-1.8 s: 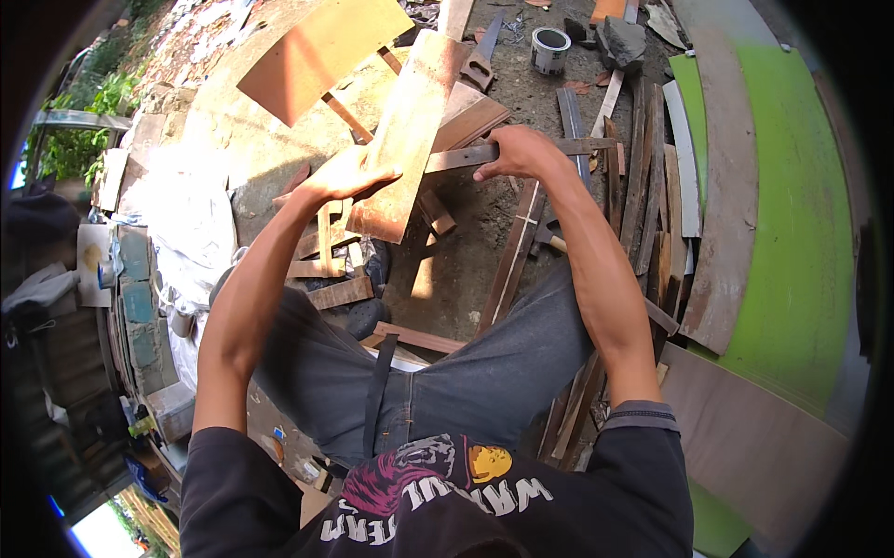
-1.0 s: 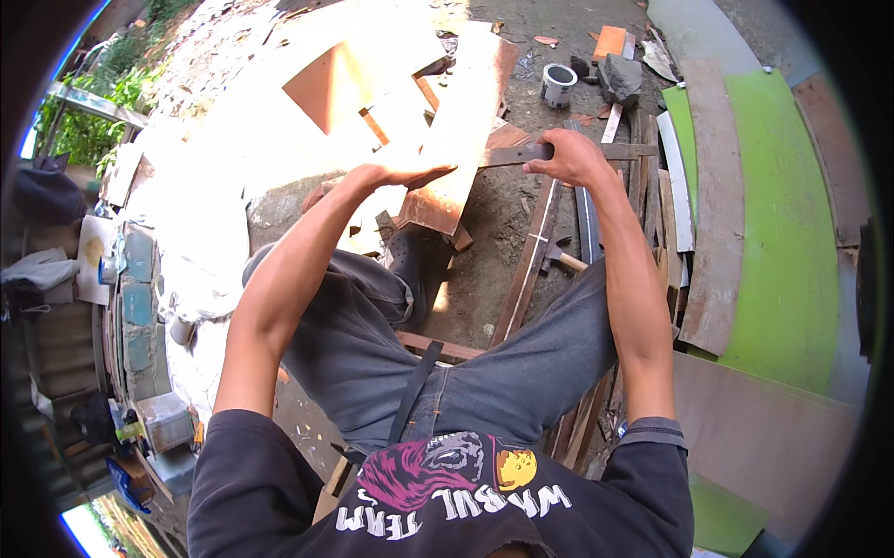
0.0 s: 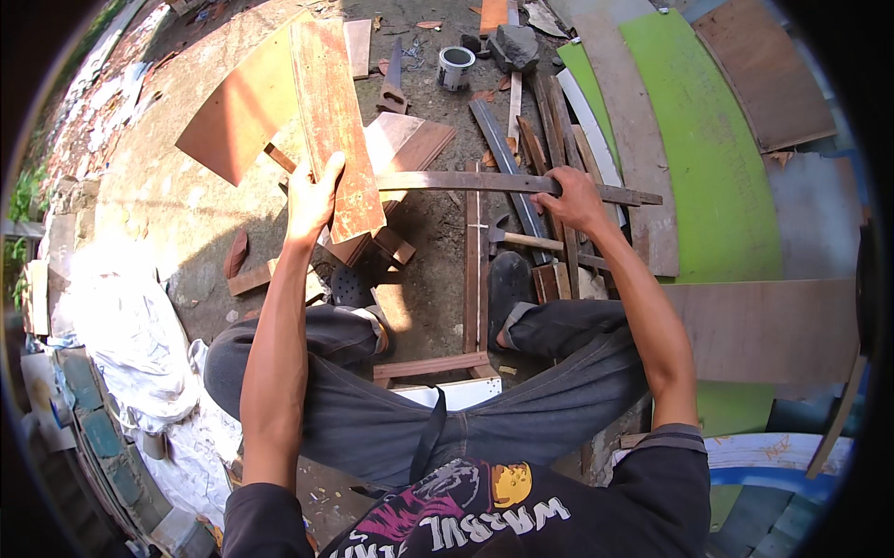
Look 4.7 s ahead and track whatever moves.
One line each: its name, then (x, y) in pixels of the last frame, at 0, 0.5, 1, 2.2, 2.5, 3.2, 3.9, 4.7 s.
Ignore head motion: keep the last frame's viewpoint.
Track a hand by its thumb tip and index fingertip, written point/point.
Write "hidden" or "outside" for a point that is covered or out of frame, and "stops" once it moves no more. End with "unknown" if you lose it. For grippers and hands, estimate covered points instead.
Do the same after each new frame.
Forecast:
short reddish-brown plank: (334, 128) (451, 210) (443, 258) (438, 254) (438, 254) (438, 254) (438, 254) (445, 245)
long thin dark wooden strip: (517, 183) (588, 144) (565, 148) (553, 135) (550, 131) (537, 176) (493, 213) (517, 192)
small wooden chair: (291, 151) (291, 151) (291, 151) (327, 154) (284, 140) (264, 153) stops
left hand: (340, 155)/(342, 149) (451, 242)/(437, 238) (441, 285)/(427, 281) (314, 216)/(322, 215) (268, 195)/(281, 193) (269, 245)/(292, 224) (395, 251)/(393, 265) (450, 279)/(422, 277)
right hand: (535, 198)/(549, 181) (586, 155)/(608, 155) (566, 161)/(586, 160) (565, 150)/(587, 148) (564, 148)/(587, 145) (564, 194)/(580, 181) (544, 235)/(556, 214) (543, 210)/(556, 201)

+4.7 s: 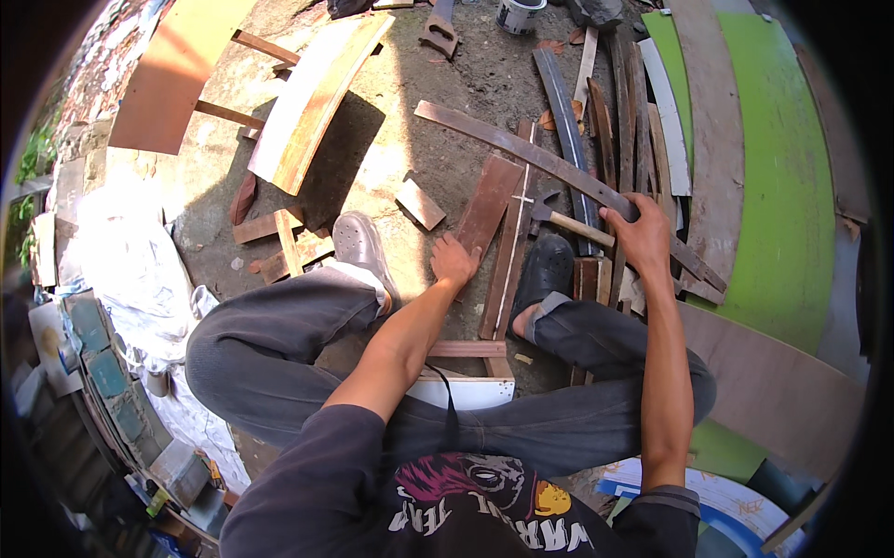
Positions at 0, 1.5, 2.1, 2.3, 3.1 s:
short reddish-brown plank: (482, 218) (451, 253) (451, 238) (454, 222) (464, 217)
long thin dark wooden strip: (581, 180) (490, 190) (501, 188) stops
left hand: (481, 250)/(450, 241) (452, 257)/(440, 251) (438, 230)/(425, 219) (437, 211)/(422, 197) (458, 198)/(429, 162)
right hand: (607, 210)/(624, 201) (518, 198)/(525, 183) (517, 218)/(532, 202) (495, 240)/(503, 226) (462, 253)/(467, 249)

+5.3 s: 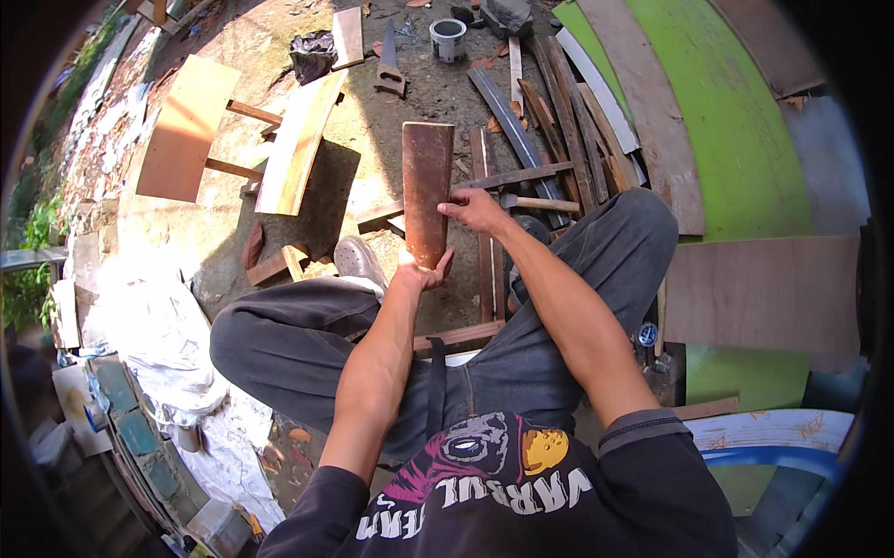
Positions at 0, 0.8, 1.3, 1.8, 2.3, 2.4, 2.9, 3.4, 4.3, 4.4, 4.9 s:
short reddish-brown plank: (426, 193) (423, 245) (433, 233) stops
left hand: (419, 252)/(436, 241) (423, 237)/(396, 221) (436, 220)/(404, 212) (445, 219)/(415, 181) (445, 219)/(417, 179) (446, 218)/(417, 179) (446, 218)/(416, 180) (447, 222)/(418, 180) (442, 232)/(424, 180) (443, 231)/(424, 180) (437, 226)/(423, 181)
right hand: (440, 207)/(445, 205) (427, 236)/(432, 234) (443, 242)/(449, 236) (448, 245)/(449, 239) (449, 247)/(451, 239) (450, 247)/(451, 239) (448, 246)/(449, 238) (447, 247)/(450, 240) (464, 231)/(464, 228) (470, 222)/(467, 219) (452, 200)/(456, 204)

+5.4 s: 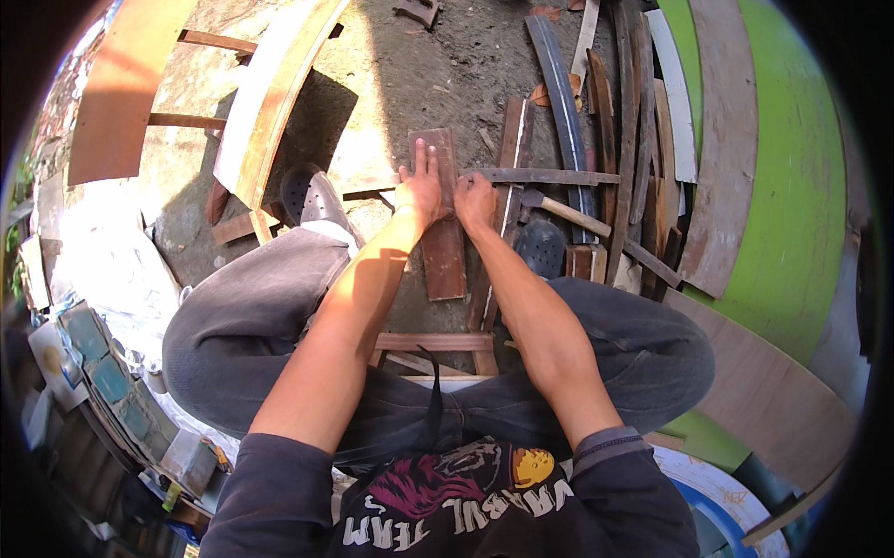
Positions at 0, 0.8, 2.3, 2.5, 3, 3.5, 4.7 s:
left hand: (440, 207)/(430, 147) (437, 209)/(430, 145) (438, 210)/(431, 147) (439, 208)/(430, 147) (440, 212)/(426, 148) (438, 208)/(428, 148) (431, 226)/(410, 167)
right hand: (461, 177)/(465, 182) (462, 184)/(464, 188) (461, 176)/(466, 182) (460, 177)/(463, 181) (468, 207)/(469, 210) (460, 176)/(463, 181) (446, 249)/(446, 251)

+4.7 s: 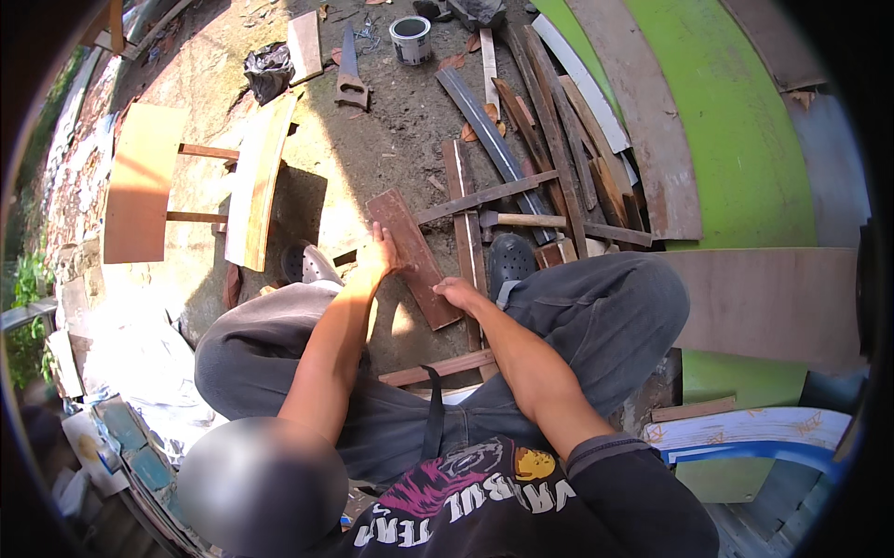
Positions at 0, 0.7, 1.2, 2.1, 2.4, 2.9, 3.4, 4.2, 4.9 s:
short reddish-brown plank: (413, 259) (418, 263) (404, 287) (399, 316) stops
long thin dark wooden strip: (447, 209) (447, 209) (447, 209) (447, 209) (447, 209) (430, 219) (421, 243) (428, 238) (459, 207)
hand saw with wooden handle: (349, 70) (349, 70) (349, 70) (349, 70) (349, 70) (349, 70) (343, 71) (369, 103) (548, 108)
left hand: (411, 271)/(381, 228) (375, 251)/(357, 248) (399, 252)/(347, 252) (413, 301)/(377, 274) (407, 278)/(370, 251) (407, 242)/(393, 204) (409, 257)/(399, 239) (406, 256)/(395, 239) (408, 220)/(387, 197)
right hand: (431, 289)/(433, 292) (424, 273)/(432, 271) (428, 310)/(434, 304) (453, 287)/(448, 283) (447, 281)/(445, 279) (421, 210)/(423, 202) (364, 114)/(361, 97) (381, 154)/(394, 141) (568, 136)/(576, 142)

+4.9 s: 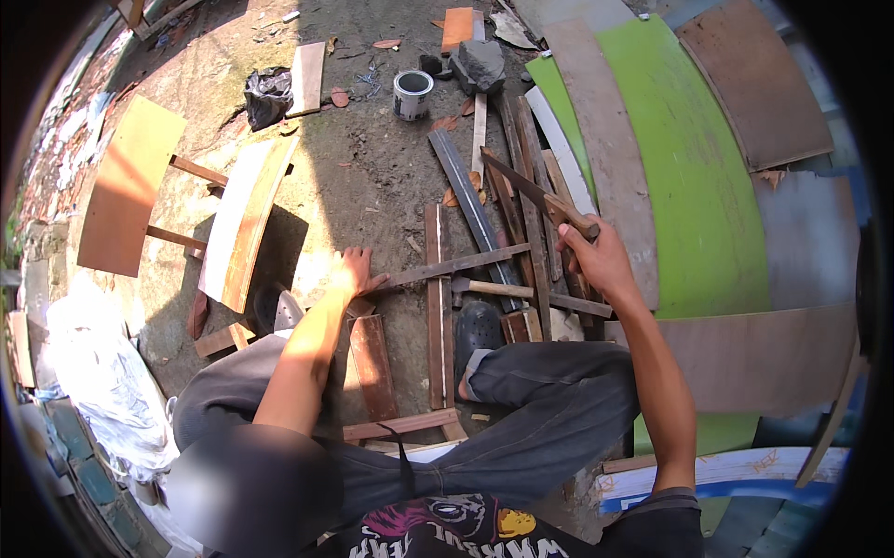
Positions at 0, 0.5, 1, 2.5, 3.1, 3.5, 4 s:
long thin dark wooden strip: (433, 271) (441, 279) (441, 279) (426, 275) (523, 254) (548, 230) (534, 219)
hand saw with wooden handle: (542, 197) (525, 121) (528, 98) (412, 208) (494, 208) (551, 181) (528, 167)
large grey stone: (478, 66) (478, 66) (478, 64) (338, 248) (340, 256) (353, 260) (369, 268)
left hand: (384, 277)/(364, 252) (450, 144)/(428, 151) (499, 74)/(481, 97) (324, 273)/(322, 282) (334, 274)/(339, 293) (368, 283)/(372, 294) (402, 291)/(393, 315)
right hand: (557, 225)/(561, 230) (501, 172)/(520, 164) (506, 147)/(522, 138) (439, 279)/(438, 268) (539, 257)/(531, 250) (583, 241)/(582, 232) (565, 234)/(568, 225)

